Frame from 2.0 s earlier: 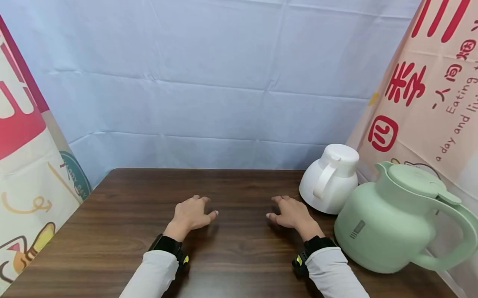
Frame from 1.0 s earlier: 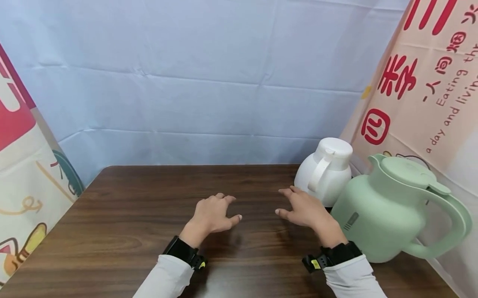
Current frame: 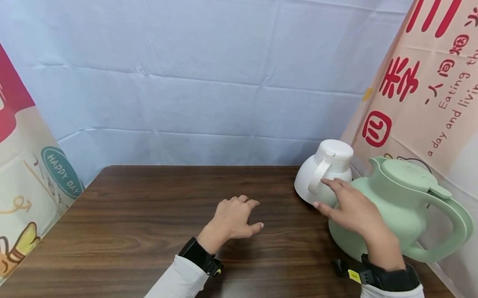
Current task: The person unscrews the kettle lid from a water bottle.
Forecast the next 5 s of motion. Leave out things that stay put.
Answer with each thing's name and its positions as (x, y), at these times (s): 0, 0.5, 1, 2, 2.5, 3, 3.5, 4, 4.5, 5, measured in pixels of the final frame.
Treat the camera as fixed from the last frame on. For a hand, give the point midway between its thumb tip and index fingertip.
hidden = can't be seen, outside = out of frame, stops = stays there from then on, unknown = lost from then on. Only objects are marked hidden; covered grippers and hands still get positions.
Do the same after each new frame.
green thermos kettle: (386, 214) (386, 214) (386, 214) (386, 214) (381, 213) (382, 214) (381, 213) (380, 213) (368, 213) (354, 211)
green kettle lid with lever: (409, 175) (409, 175) (409, 175) (409, 175) (409, 175) (408, 173) (409, 173) (406, 173) (391, 172) (374, 170)
left hand: (266, 213) (275, 211) (285, 212) (299, 217) (301, 222) (304, 224) (303, 223) (303, 225) (294, 224) (275, 216)
right hand: (323, 192) (350, 181) (381, 171) (444, 179) (444, 207) (441, 210) (444, 214) (443, 216) (423, 214) (409, 209)

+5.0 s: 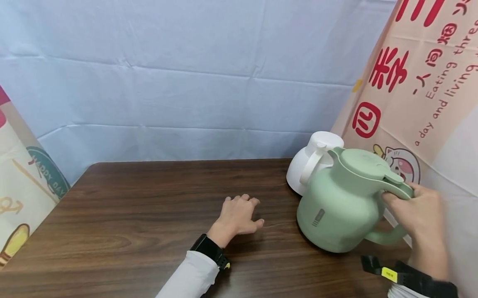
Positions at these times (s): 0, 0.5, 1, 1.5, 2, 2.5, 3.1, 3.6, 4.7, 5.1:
green thermos kettle: (344, 204) (329, 202) (312, 201) (295, 198) (286, 197) (271, 194) (256, 190) (244, 189) (233, 189) (233, 189)
green kettle lid with lever: (364, 162) (347, 161) (328, 159) (308, 157) (296, 155) (279, 152) (261, 149) (248, 148) (235, 147) (235, 147)
left hand: (267, 210) (254, 209) (241, 208) (227, 207) (215, 207) (207, 206) (191, 207) (180, 207) (174, 205) (177, 198)
right hand: (396, 199) (379, 192) (362, 190) (343, 187) (332, 184) (315, 178) (299, 173) (285, 170) (272, 171) (269, 173)

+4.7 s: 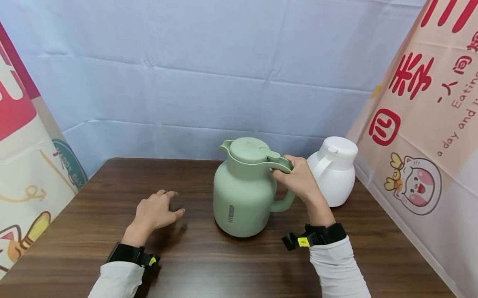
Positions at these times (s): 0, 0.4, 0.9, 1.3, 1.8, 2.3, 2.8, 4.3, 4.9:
left hand: (186, 202) (190, 196) (207, 181) (216, 170) (225, 163) (236, 155) (255, 150) (279, 155) (279, 155)

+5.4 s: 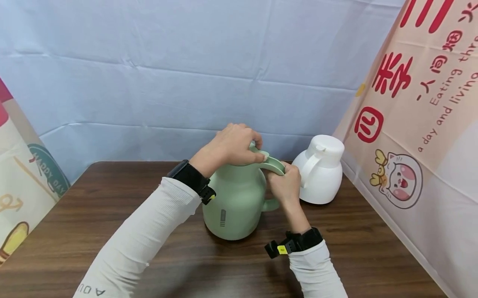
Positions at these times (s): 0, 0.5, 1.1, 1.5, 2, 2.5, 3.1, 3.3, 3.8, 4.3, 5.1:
left hand: (267, 154) (265, 149) (264, 149) (262, 145) (261, 143) (264, 143) (253, 137) (250, 135) (241, 134) (236, 135) (229, 139)

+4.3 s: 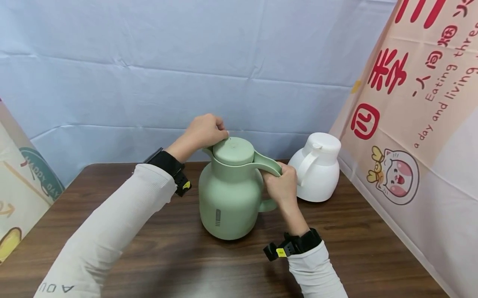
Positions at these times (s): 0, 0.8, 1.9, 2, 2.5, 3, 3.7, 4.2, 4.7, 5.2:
left hand: (231, 134) (224, 139) (217, 149) (217, 150) (219, 155) (224, 160) (239, 166) (240, 167) (238, 167) (242, 163)

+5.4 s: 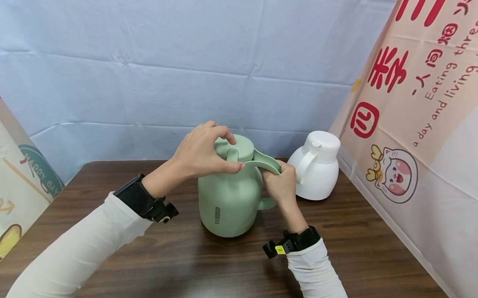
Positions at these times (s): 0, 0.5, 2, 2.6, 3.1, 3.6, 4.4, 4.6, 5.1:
left hand: (242, 157) (247, 145) (254, 147) (250, 149) (249, 146) (250, 145) (252, 140) (252, 140) (249, 137)

